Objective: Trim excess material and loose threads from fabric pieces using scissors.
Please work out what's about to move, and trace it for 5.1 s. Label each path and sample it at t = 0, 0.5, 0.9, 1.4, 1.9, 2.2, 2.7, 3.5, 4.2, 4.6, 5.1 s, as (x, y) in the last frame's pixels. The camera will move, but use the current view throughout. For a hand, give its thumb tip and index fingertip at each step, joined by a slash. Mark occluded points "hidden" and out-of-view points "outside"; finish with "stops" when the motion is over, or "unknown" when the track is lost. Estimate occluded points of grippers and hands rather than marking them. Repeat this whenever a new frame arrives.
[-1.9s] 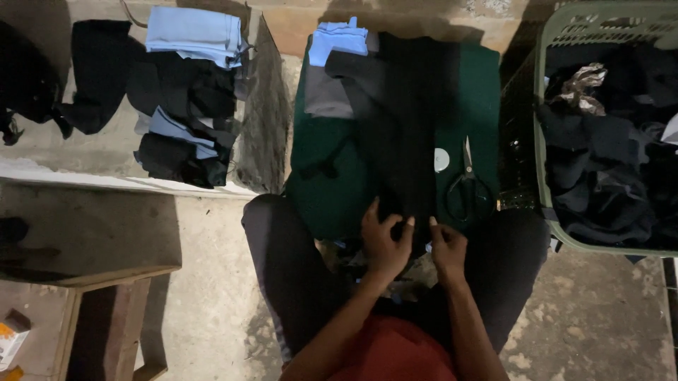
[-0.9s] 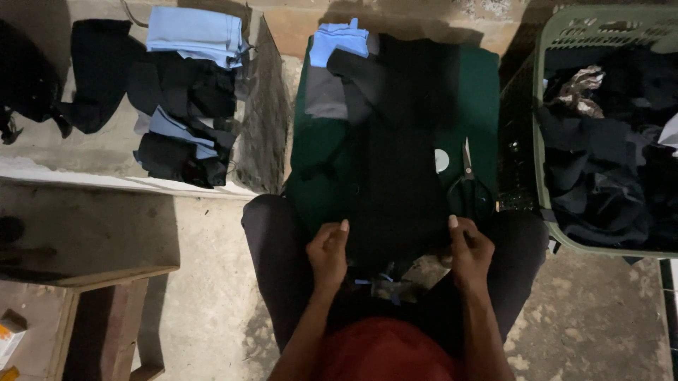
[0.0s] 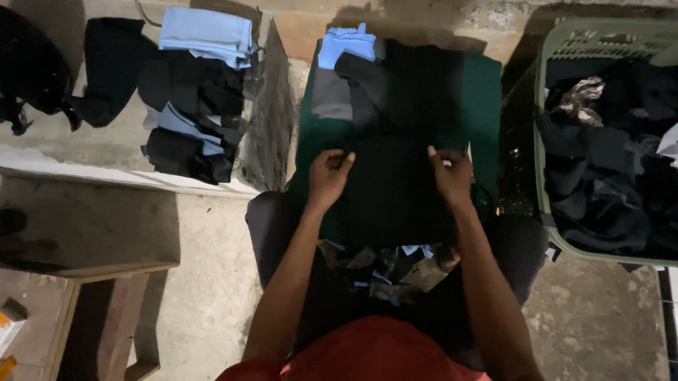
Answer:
long black fabric piece: (390, 164) (389, 172) (392, 184) (391, 185) (389, 188) (397, 167) (388, 157) (393, 154) (390, 150) stops
left hand: (354, 154)/(343, 152) (366, 237)/(343, 232) (371, 255)/(355, 246) (371, 268)/(356, 254) (367, 250)/(359, 235) (363, 185)/(357, 179) (347, 169)/(332, 152) (353, 155)/(348, 154) (349, 157)/(348, 157) stops
right hand: (429, 148)/(433, 156) (417, 204)/(425, 214) (431, 215)/(435, 224) (426, 250)/(442, 246) (442, 217)/(441, 220) (444, 152)/(446, 160) (422, 154)/(437, 161) (368, 176)/(374, 172) (418, 176)/(419, 181) (431, 152)/(435, 161) (436, 157)/(444, 161)

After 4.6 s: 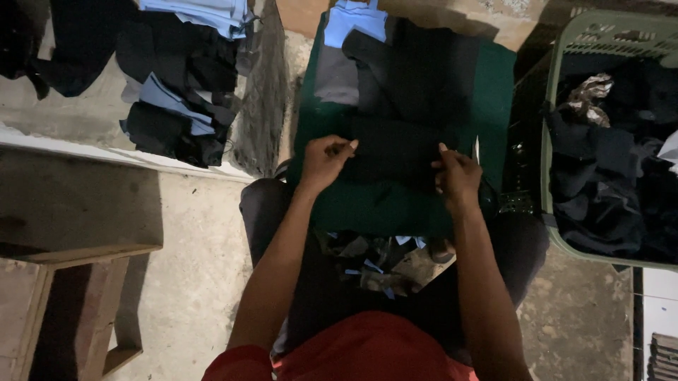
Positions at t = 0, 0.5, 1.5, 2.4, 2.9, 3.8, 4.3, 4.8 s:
long black fabric piece: (396, 143) (396, 143) (395, 151) (398, 147) (401, 150) (415, 169) (412, 224) (408, 244)
left hand: (353, 143)/(353, 146) (352, 146)/(352, 149) (349, 167)/(344, 172) (366, 171)/(338, 159) (376, 181)/(350, 164) (375, 216)/(377, 204) outside/(409, 360) (404, 378)/(408, 362)
right hand: (443, 145)/(444, 153) (447, 149)/(453, 154) (435, 183)/(438, 187) (432, 177)/(436, 183) (448, 168)/(459, 166) (456, 250)/(469, 212) (525, 368)/(522, 359) outside

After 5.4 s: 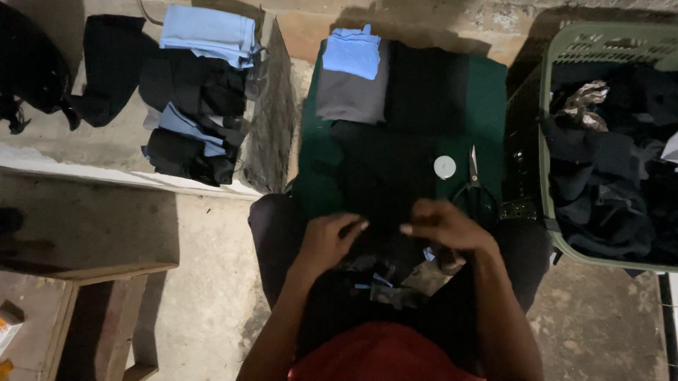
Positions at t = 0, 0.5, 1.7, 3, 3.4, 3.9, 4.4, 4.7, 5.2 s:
long black fabric piece: (386, 196) (379, 194) (382, 178) (378, 171) (383, 204) (386, 183) (384, 171) (387, 183) (410, 286)
left hand: (366, 226)/(367, 219) (350, 169)/(350, 156) (396, 89)/(390, 78) (380, 95)/(372, 79) (406, 208)/(406, 169) (380, 131)/(369, 126) (375, 119)/(366, 115) (374, 133)/(365, 124) (368, 303)/(359, 289)
right hand: (406, 232)/(413, 230) (416, 181)/(417, 193) (387, 198)/(396, 181) (409, 191)/(397, 188) (412, 183)/(401, 174) (418, 121)/(414, 116) (405, 110)/(407, 100) (414, 129)/(415, 121) (461, 315)/(458, 312)

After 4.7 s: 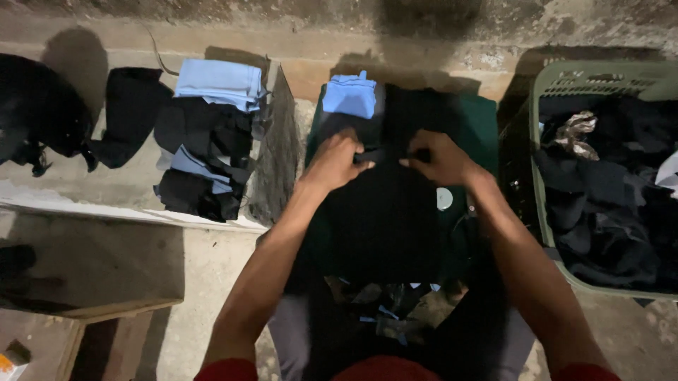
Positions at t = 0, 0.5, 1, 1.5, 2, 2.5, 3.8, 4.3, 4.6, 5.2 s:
long black fabric piece: (383, 217) (404, 321) (414, 377) (446, 241) (417, 244) (393, 256) (395, 239) (403, 252) (405, 225) (393, 236)
left hand: (369, 170)/(361, 162) (364, 340)/(355, 324) outside (416, 202)/(410, 186) (369, 294)/(376, 282) (376, 316)/(374, 310) (394, 231)/(385, 206) (377, 242)/(374, 237) (371, 221)/(386, 213) (392, 251)/(383, 224)
right hand: (406, 166)/(407, 158) (453, 351)/(451, 348) outside/(465, 374) (548, 193)/(567, 178) (466, 287)/(461, 280) (432, 320)/(424, 312) (411, 224)/(413, 214) (443, 256)/(439, 238) (447, 238)/(433, 215) (425, 256)/(441, 251)

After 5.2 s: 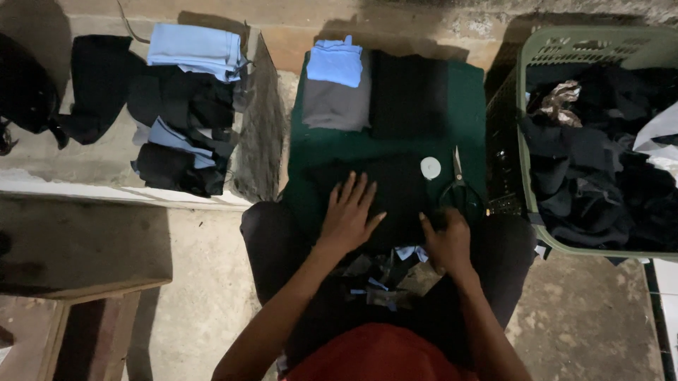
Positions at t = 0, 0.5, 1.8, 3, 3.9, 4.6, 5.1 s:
long black fabric piece: (383, 199) (385, 202) (378, 198) (414, 217) (419, 252) (404, 267) (405, 261)
left hand: (382, 213)/(373, 187) (371, 184)/(370, 179) (393, 206)/(376, 168) (434, 205)/(442, 159) (376, 222)/(369, 188) (405, 297)/(437, 271) (393, 279)/(390, 261)
right hand: (415, 217)/(430, 213) (411, 212)/(426, 207) (394, 195)/(411, 191) (492, 179)/(450, 167) (487, 203)/(454, 187) (442, 279)/(385, 240) (425, 262)/(422, 248)

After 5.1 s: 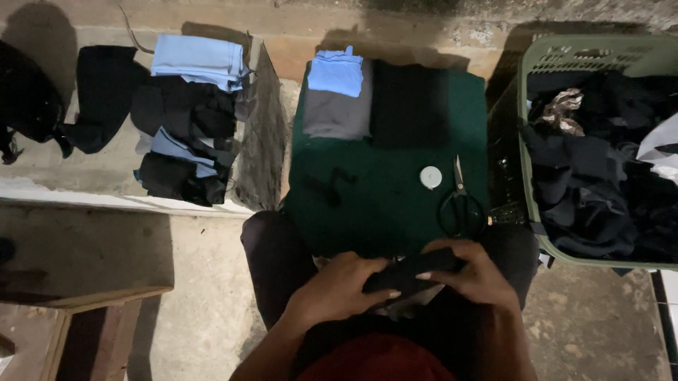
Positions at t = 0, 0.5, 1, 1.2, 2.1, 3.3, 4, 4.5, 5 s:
long black fabric piece: (408, 275) (409, 287) (408, 271) (415, 252) (432, 91) (437, 98) (419, 81) (418, 94) (424, 85)
left hand: (396, 294)/(392, 275) (382, 309)/(380, 315) (383, 281)/(380, 278) (402, 262)/(416, 243) (405, 85)/(388, 54) (386, 89)/(394, 73) (390, 59)/(381, 71) (399, 86)/(387, 59) (403, 89)/(393, 56)
right hand: (428, 276)/(424, 262) (414, 311)/(392, 260) (449, 284)/(439, 262) (444, 261)/(437, 240) (457, 97)/(462, 101) (486, 87)/(477, 83) (465, 82)/(466, 92) (442, 87)/(446, 101) (450, 92)/(462, 90)

